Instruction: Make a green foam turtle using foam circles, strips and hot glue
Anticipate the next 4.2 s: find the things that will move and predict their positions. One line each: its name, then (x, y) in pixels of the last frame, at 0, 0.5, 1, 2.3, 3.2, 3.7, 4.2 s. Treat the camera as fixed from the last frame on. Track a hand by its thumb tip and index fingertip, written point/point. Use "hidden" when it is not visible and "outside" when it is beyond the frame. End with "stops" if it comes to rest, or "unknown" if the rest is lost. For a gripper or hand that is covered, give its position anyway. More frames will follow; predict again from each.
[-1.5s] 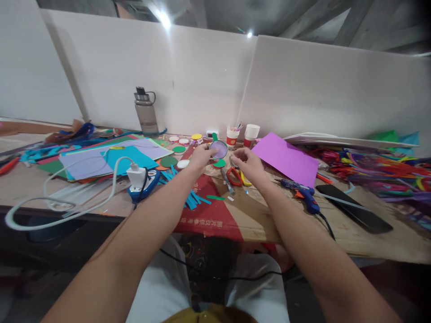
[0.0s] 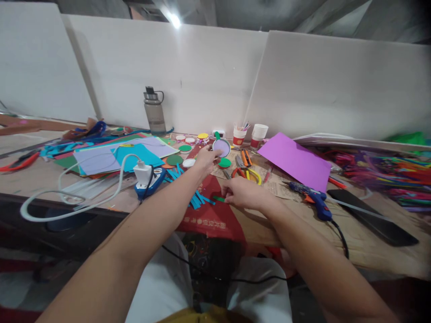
short green foam strip: (219, 198) (219, 200) (234, 158) (233, 161) (222, 188) stops
right hand: (229, 201)/(225, 201) (230, 202)/(224, 203) (235, 160)/(238, 164) (234, 162)/(237, 169) (224, 184)/(231, 192) (258, 166)/(258, 169) (313, 204)/(316, 207)

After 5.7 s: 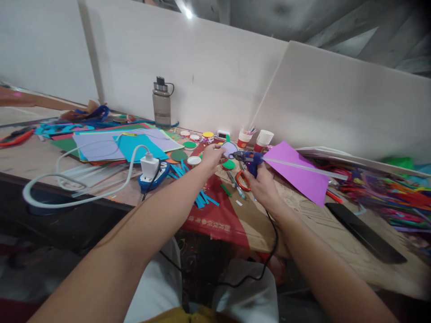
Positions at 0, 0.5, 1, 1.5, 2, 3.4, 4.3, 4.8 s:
blue hot glue gun: (251, 160) (253, 160) (253, 160) (254, 160) (255, 160) (284, 167) (304, 200) (306, 205)
right hand: (245, 171)/(247, 162) (247, 170)/(248, 162) (247, 172)/(247, 163) (247, 171)/(248, 163) (248, 170)/(249, 162) (277, 170)/(277, 176) (303, 198)/(309, 215) (247, 187)/(247, 192)

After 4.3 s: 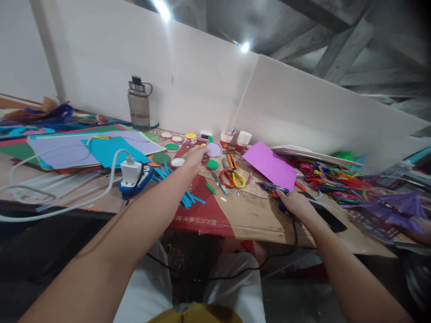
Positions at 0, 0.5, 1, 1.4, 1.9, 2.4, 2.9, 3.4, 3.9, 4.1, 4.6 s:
lavender foam disc with green tab: (214, 150) (211, 148) (212, 149) (212, 149) (212, 148) (217, 151) (218, 152) (217, 153) (218, 154) (220, 156) (222, 157)
short green foam strip: (211, 188) (211, 188) (214, 177) (216, 168) (219, 157) (221, 156) (220, 157) (221, 158) (222, 160) (223, 163) (224, 165)
left hand: (212, 151)/(207, 149) (209, 150)/(205, 148) (210, 150)/(205, 148) (209, 150)/(206, 148) (211, 149)/(206, 146) (215, 152)/(212, 149) (219, 153)/(216, 149) (222, 154)/(216, 151) (217, 150)/(216, 150) (219, 152)/(219, 153) (223, 153)/(221, 156)
right hand: (277, 191)/(282, 204) (230, 185)/(230, 189) (210, 190)/(209, 186) (211, 188)/(210, 188) (219, 163)/(220, 163) (220, 160)/(222, 162) (219, 159)/(223, 163) (219, 159)/(224, 162) (225, 153)/(223, 159) (223, 158)/(223, 160) (222, 163)/(225, 163)

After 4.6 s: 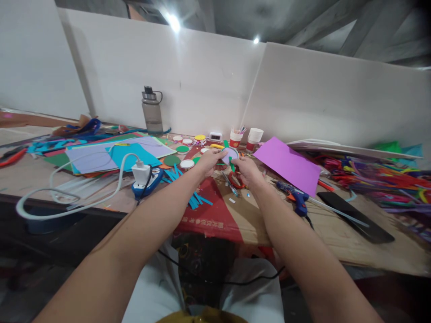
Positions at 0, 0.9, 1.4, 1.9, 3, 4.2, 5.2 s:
lavender foam disc with green tab: (230, 156) (230, 156) (229, 157) (234, 157) (210, 140) (210, 146) (213, 144)
short green foam strip: (232, 164) (232, 164) (232, 166) (234, 168) (216, 147) (211, 153) (216, 152)
blue hot glue gun: (298, 197) (298, 197) (298, 197) (298, 197) (298, 197) (298, 195) (244, 146)
left hand: (230, 151)/(229, 155) (230, 152)/(229, 155) (230, 148)/(227, 154) (232, 153)/(229, 153) (207, 141)/(203, 140) (210, 142)/(208, 140) (208, 138)/(214, 138)
right hand: (230, 162)/(233, 162) (230, 163)/(232, 158) (231, 160)/(233, 157) (232, 160)/(236, 155) (234, 158)/(234, 161) (294, 200)/(305, 207) (239, 157)/(239, 148)

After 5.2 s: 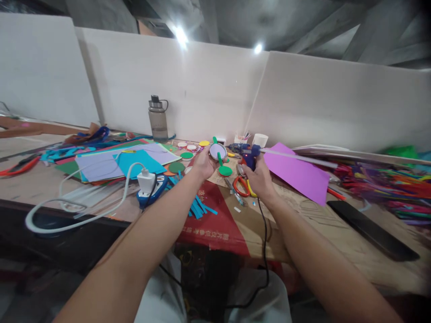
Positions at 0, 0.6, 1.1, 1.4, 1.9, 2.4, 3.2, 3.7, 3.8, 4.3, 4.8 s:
lavender foam disc with green tab: (218, 152) (225, 151) (221, 148) (219, 147) (221, 147) (223, 150) (225, 152) (221, 147) (220, 146) (223, 150) (227, 153)
left hand: (213, 145)/(219, 146) (219, 144)/(226, 146) (215, 140)/(223, 139) (213, 140)/(220, 136) (215, 141)/(221, 136) (216, 144)/(225, 140) (218, 145)/(228, 142) (214, 140)/(222, 135) (213, 140)/(221, 134) (215, 142)/(226, 141) (220, 144)/(229, 145)
right hand: (244, 165)/(244, 155) (245, 164)/(248, 151) (244, 164)/(247, 151) (243, 164)/(245, 152) (245, 164)/(247, 150) (247, 163)/(250, 149) (247, 162)/(250, 148) (245, 164)/(246, 152) (244, 165)/(245, 153) (244, 163)/(242, 156) (245, 162)/(245, 152)

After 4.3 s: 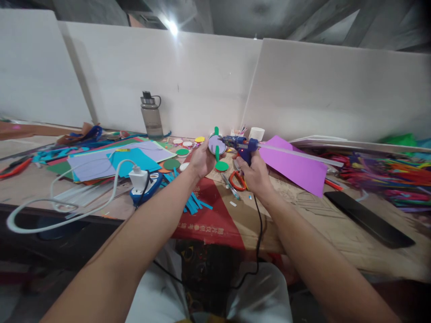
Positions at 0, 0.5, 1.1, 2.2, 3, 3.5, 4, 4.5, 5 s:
lavender foam disc with green tab: (217, 144) (221, 147) (221, 147) (217, 143) (213, 141) (206, 140) (205, 137) (199, 134) (199, 134)
short green foam strip: (218, 153) (221, 155) (220, 156) (217, 157) (213, 150) (209, 147) (208, 145) (203, 141) (202, 141)
blue hot glue gun: (246, 146) (247, 147) (242, 149) (238, 151) (235, 153) (294, 171) (309, 198) stops
green foam circle: (222, 166) (222, 166) (222, 166) (222, 166) (222, 166) (222, 166) (222, 166) (220, 167) (227, 152)
left hand: (209, 136)/(219, 135) (214, 138)/(223, 138) (213, 139)/(224, 138) (210, 135)/(223, 134) (203, 131)/(216, 129) (195, 131)/(204, 130) (193, 127)/(202, 128) (188, 127)/(199, 125) (187, 127)/(199, 124)
right hand: (238, 157)/(236, 149) (239, 156)/(238, 145) (236, 159)/(236, 146) (233, 162)/(232, 149) (233, 162)/(233, 155) (286, 176)/(288, 183) (308, 189)/(316, 198) (218, 164)/(224, 163) (222, 157)/(225, 156)

